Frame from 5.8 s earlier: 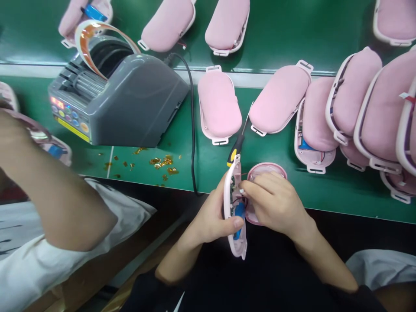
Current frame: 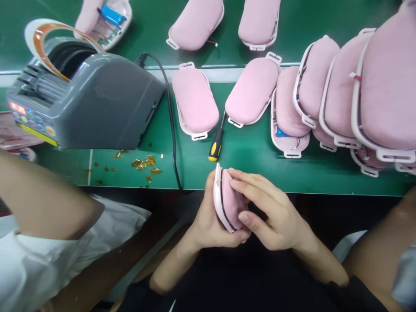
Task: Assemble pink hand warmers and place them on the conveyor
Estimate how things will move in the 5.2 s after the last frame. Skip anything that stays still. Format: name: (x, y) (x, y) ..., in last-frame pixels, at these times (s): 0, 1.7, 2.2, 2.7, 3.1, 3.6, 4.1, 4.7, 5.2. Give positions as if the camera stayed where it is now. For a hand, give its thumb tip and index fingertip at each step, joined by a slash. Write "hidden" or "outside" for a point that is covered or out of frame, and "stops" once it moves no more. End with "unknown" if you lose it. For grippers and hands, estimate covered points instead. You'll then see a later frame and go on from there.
pink hand warmer: (231, 199) (225, 258) (231, 210) (229, 174) (233, 168) (242, 183) (240, 181) (232, 197) (219, 189)
left hand: (247, 240)/(226, 169) (230, 304)/(241, 188) (229, 232)/(221, 182) unknown
right hand: (240, 215)/(229, 181) (255, 230)/(240, 191) (241, 217)/(235, 189) (252, 183)/(242, 168) (245, 182)/(243, 169) (264, 186)/(262, 178) (259, 190)/(261, 185) (242, 203)/(242, 192) (248, 194)/(248, 182)

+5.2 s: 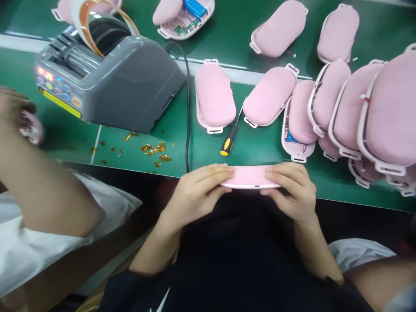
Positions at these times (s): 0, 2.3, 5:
pink hand warmer: (248, 177) outside outside
pink hand warmer: (280, 29) (241, 179) (260, 182)
left hand: (239, 189)/(243, 178) (277, 212)/(213, 123) (249, 187)/(251, 158)

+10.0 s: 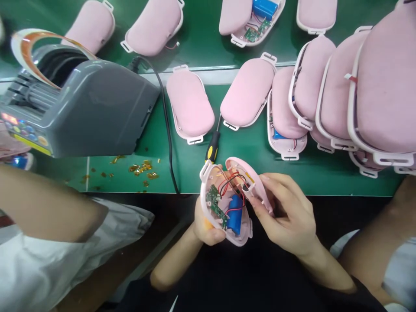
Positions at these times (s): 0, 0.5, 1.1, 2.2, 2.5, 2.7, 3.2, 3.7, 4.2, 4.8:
pink hand warmer: (233, 201) (232, 202) (238, 202) (238, 220) (233, 215) (261, 194) (238, 185) (256, 181) (262, 186) (253, 207)
left hand: (224, 242)/(227, 176) (223, 240)/(234, 179) (240, 242)/(238, 174) (232, 274)/(251, 194) (201, 238)/(248, 203) (232, 245)/(236, 180) (228, 209)/(198, 175) (242, 184)/(247, 179) (257, 187)/(256, 177) (258, 225)/(259, 182)
right hand: (257, 198)/(258, 177) (252, 201)/(250, 181) (251, 201)/(246, 177) (249, 216)/(240, 172) (246, 225)/(237, 196) (267, 203)/(273, 177) (270, 194)/(266, 176) (267, 192)/(273, 178) (273, 188)/(274, 179) (268, 212)/(272, 202)

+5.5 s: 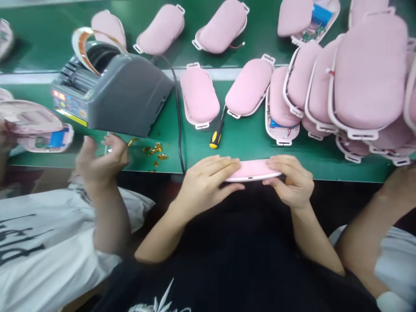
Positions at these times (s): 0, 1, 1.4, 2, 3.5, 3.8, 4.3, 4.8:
pink hand warmer: (250, 171) (247, 171) (256, 171) (254, 174) outside stops
pink hand warmer: (222, 26) (222, 26) (222, 26) (222, 26) outside outside outside (199, 150)
left hand: (243, 183)/(244, 166) (239, 181)/(242, 168) (241, 189)/(237, 162) (233, 178)/(227, 161) (222, 152)/(235, 151) (230, 154)/(238, 152) (226, 153)/(235, 150) (228, 190)/(212, 133)
right hand: (264, 175)/(268, 166) (252, 177)/(254, 170) (254, 178)/(253, 176) (272, 174)/(269, 163) (237, 37)/(227, 14) (242, 33)/(238, 6) (221, 39)/outside (196, 180)/(179, 113)

